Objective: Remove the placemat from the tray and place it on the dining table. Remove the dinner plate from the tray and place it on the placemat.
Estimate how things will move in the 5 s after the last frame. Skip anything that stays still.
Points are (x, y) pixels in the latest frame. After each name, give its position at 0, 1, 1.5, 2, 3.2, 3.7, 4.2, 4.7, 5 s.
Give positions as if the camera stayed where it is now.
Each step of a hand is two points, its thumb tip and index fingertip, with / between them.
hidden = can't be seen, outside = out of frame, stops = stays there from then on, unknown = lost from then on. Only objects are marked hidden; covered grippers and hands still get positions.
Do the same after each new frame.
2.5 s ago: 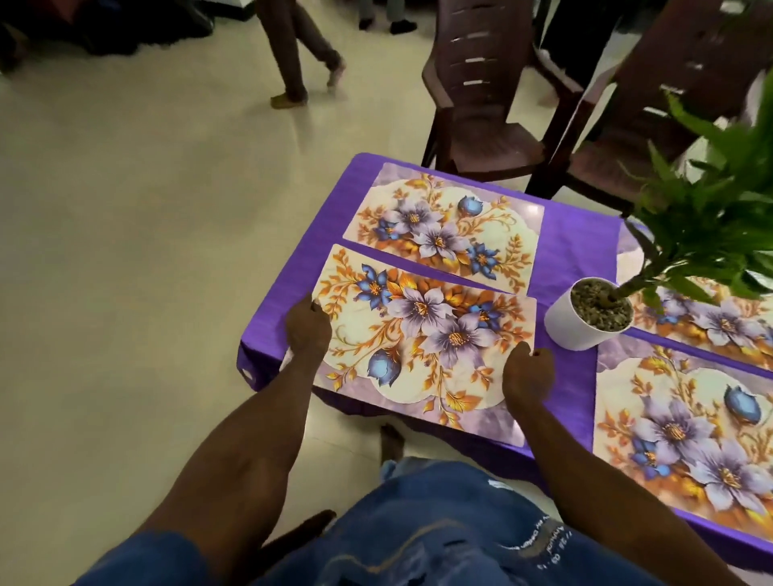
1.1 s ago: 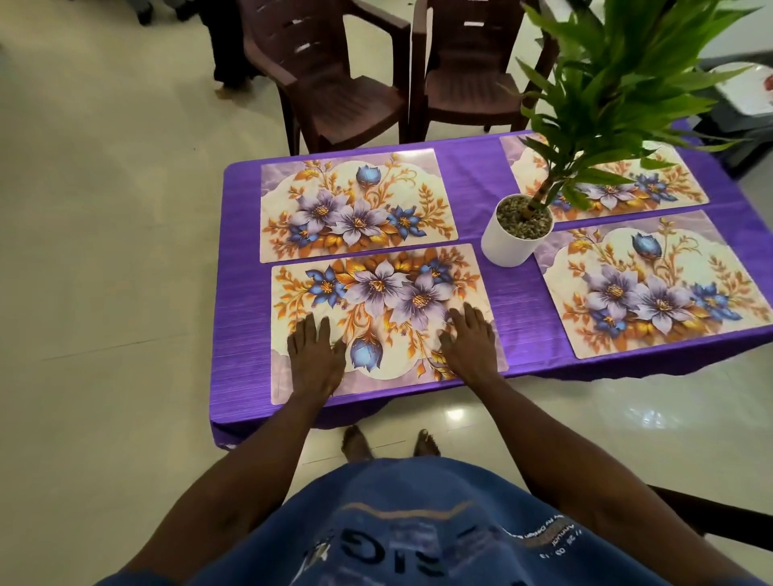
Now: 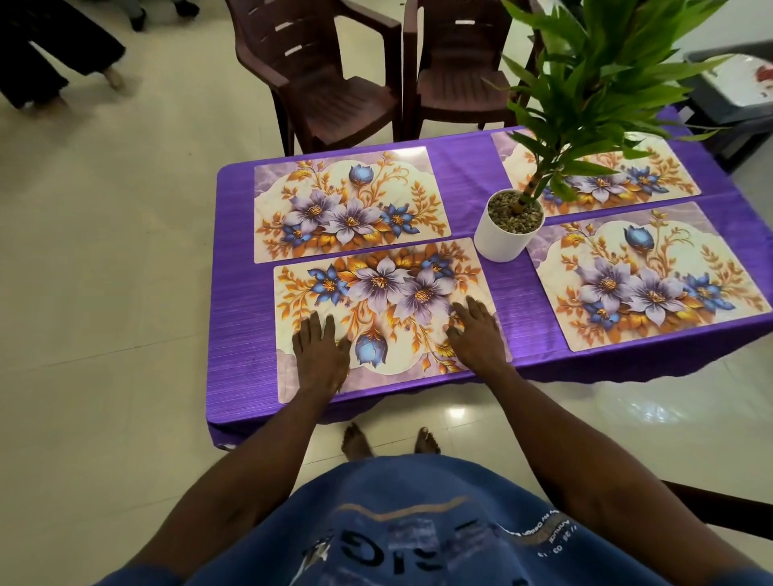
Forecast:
left hand: (345, 338)/(327, 319) (346, 337)/(327, 317) (346, 336)/(326, 317) (333, 342)/(312, 328) (48, 444)/(49, 440) (29, 358)/(33, 357) (48, 226)/(54, 228) (98, 122)/(104, 126) (169, 114)/(172, 117)
right hand: (449, 326)/(456, 304) (448, 327)/(455, 304) (450, 326)/(458, 303) (433, 317)/(443, 293) (97, 411)/(105, 405) (77, 336)/(87, 334) (89, 216)/(92, 221) (135, 141)/(148, 144) (189, 139)/(194, 143)

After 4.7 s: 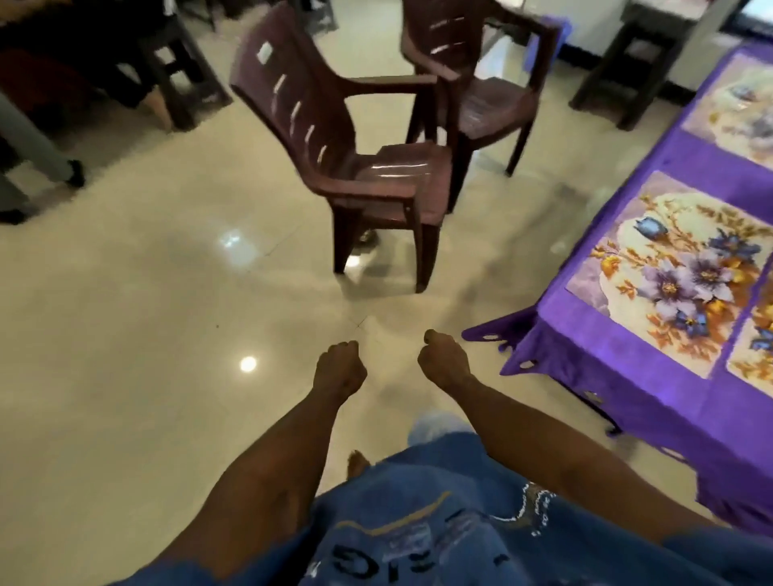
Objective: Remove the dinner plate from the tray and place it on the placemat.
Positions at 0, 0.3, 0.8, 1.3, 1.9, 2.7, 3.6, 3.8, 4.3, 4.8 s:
white plate with roses: outside outside outside outside outside outside outside (660, 7) (648, 28) (648, 28)
left hand: (350, 360)/(350, 360) (397, 295)/(394, 297) (484, 191)/(482, 195) (544, 123)/(540, 126) (592, 50)/(589, 57) outside outside outside outside outside
right hand: (430, 351)/(428, 343) (454, 306)/(453, 306) (526, 215)/(522, 217) (585, 145)/(581, 149) (636, 67)/(631, 72) outside outside outside (685, 5)/(681, 16) (687, 8)/(684, 16)

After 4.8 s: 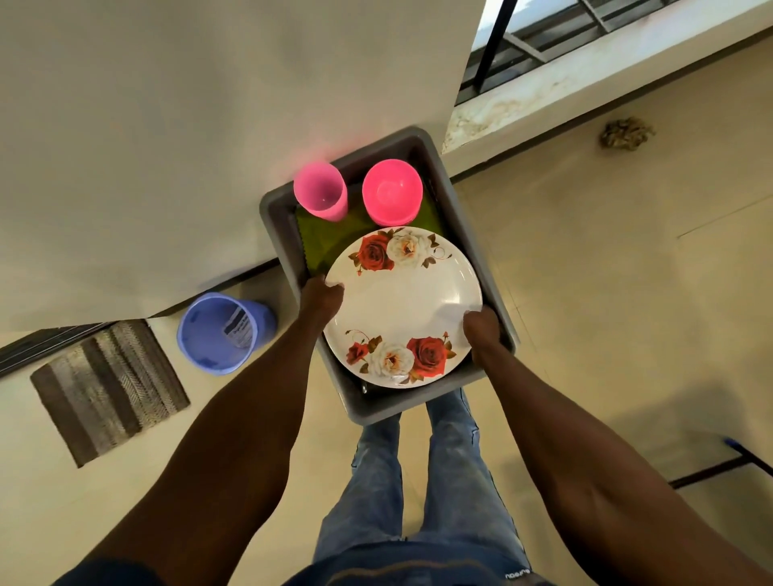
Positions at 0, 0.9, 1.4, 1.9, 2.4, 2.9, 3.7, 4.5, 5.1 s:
white plate with roses: (402, 307) (519, 377) outside outside outside outside outside outside outside
left hand: (342, 286)/(336, 284) (462, 352)/(449, 325) outside outside outside outside outside outside outside
right hand: (469, 316)/(466, 309) (638, 480)/(637, 459) outside outside outside outside outside outside outside

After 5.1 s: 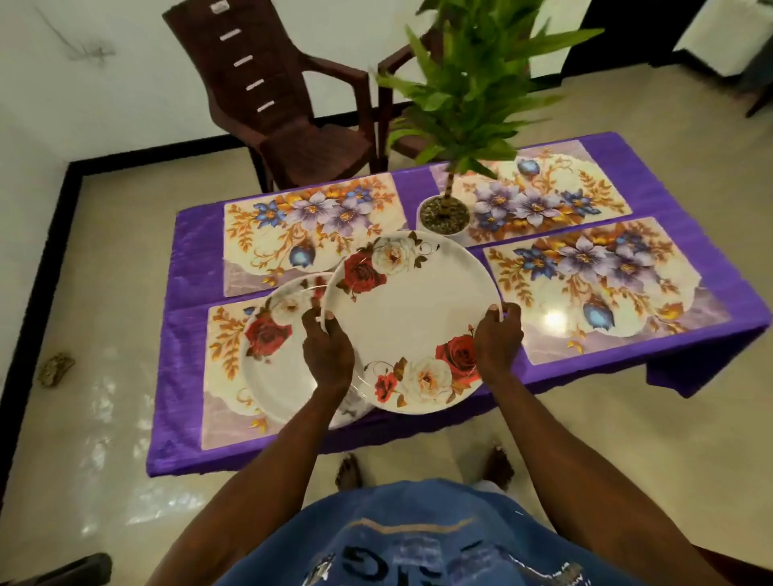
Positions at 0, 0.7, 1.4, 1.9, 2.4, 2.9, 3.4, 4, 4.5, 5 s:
white plate with roses: (412, 321) (584, 304) (583, 293) (582, 292) (582, 291) (581, 291) (584, 290) (590, 286) stops
white plate with roses: (302, 353) (302, 353) (302, 353) (302, 353) (302, 353) (302, 353) (302, 353) (302, 353) (323, 347) (326, 348)
left hand: (326, 314)/(318, 312) (532, 297)/(523, 295) (544, 291)/(532, 291) (549, 292)/(534, 293) (554, 295)/(537, 294) (553, 295)/(535, 294) (553, 290)/(536, 294) (447, 324)/(443, 326) (266, 362)/(240, 361) (254, 355)/(234, 371)
right hand: (500, 307)/(501, 304) (691, 293)/(685, 283) (678, 270)/(669, 264) (671, 264)/(669, 257) (670, 264)/(668, 259) (668, 263)/(666, 258) (660, 261)/(673, 254) (496, 305)/(486, 301) (369, 341)/(382, 317) (376, 328)/(395, 321)

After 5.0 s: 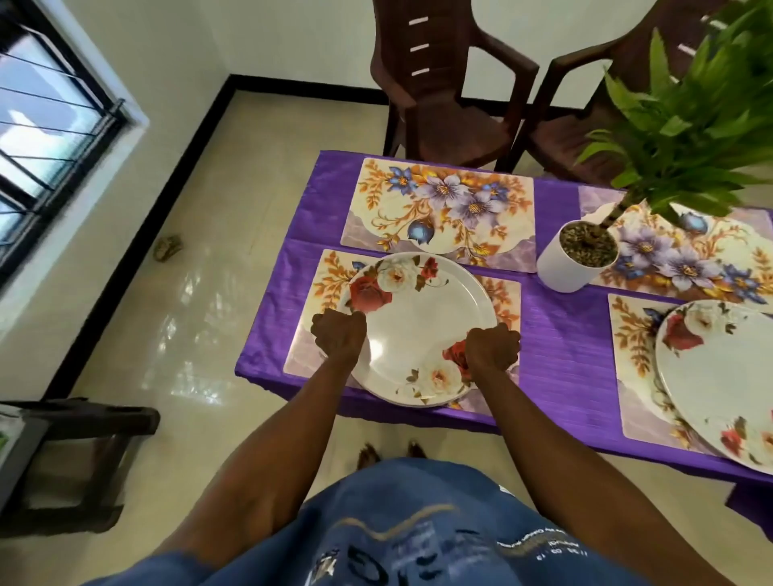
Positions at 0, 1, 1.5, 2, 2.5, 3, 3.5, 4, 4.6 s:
white plate with roses: (417, 329) (407, 318) (416, 329) (404, 329) (333, 301) (174, 308) (133, 255) (175, 145) (277, 89)
left hand: (358, 309)/(334, 315) (350, 300)/(332, 303) (346, 301)/(333, 299) (344, 294)/(340, 297) (269, 316)/(272, 316) (72, 316)/(97, 320) (52, 263)/(67, 270) (113, 129)/(114, 133) (258, 58)/(248, 56)
right hand: (477, 331)/(498, 331) (482, 316)/(495, 318) (491, 345)/(501, 344) (476, 344)/(487, 337) (395, 276)/(392, 283) (230, 277)/(237, 288) (188, 222)/(186, 231) (224, 129)/(227, 143) (301, 90)/(303, 103)

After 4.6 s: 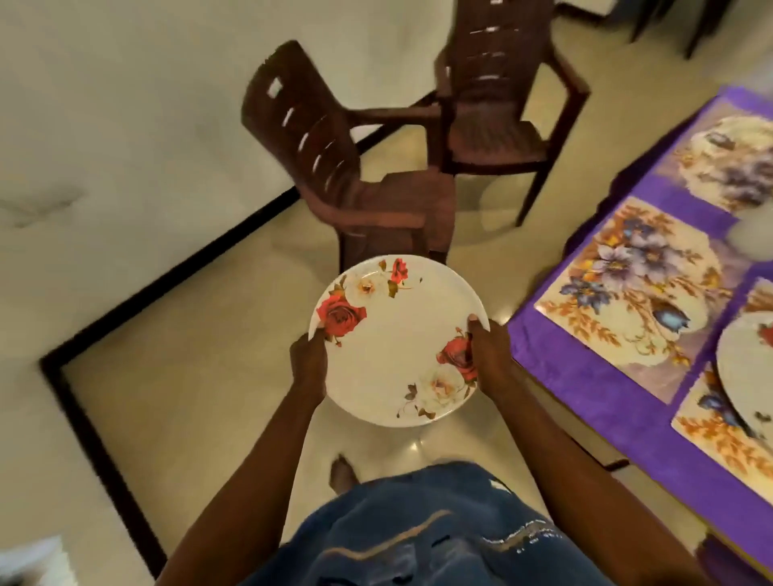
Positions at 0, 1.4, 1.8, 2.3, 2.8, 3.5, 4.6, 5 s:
white plate with roses: (399, 340) (574, 265) (590, 285) (614, 284) (628, 286) (630, 278) (638, 285) (640, 280)
white plate with roses: hidden (553, 189) (592, 160) (638, 164) (639, 196) (622, 180) (618, 174) (622, 164)
left hand: (329, 331)/(329, 343) (549, 174)/(552, 196) (562, 140)/(559, 154) (597, 141)/(600, 154) (615, 152)/(616, 170) (599, 142)/(602, 157) (588, 140)/(595, 152) (588, 134)/(601, 142)
right hand: (472, 315)/(466, 324) (640, 309)/(632, 312) (614, 331)/(608, 329) (644, 325)/(644, 333) (654, 322)/(643, 332) (611, 272)/(642, 289) (620, 282)/(654, 302) (639, 268)/(650, 281)

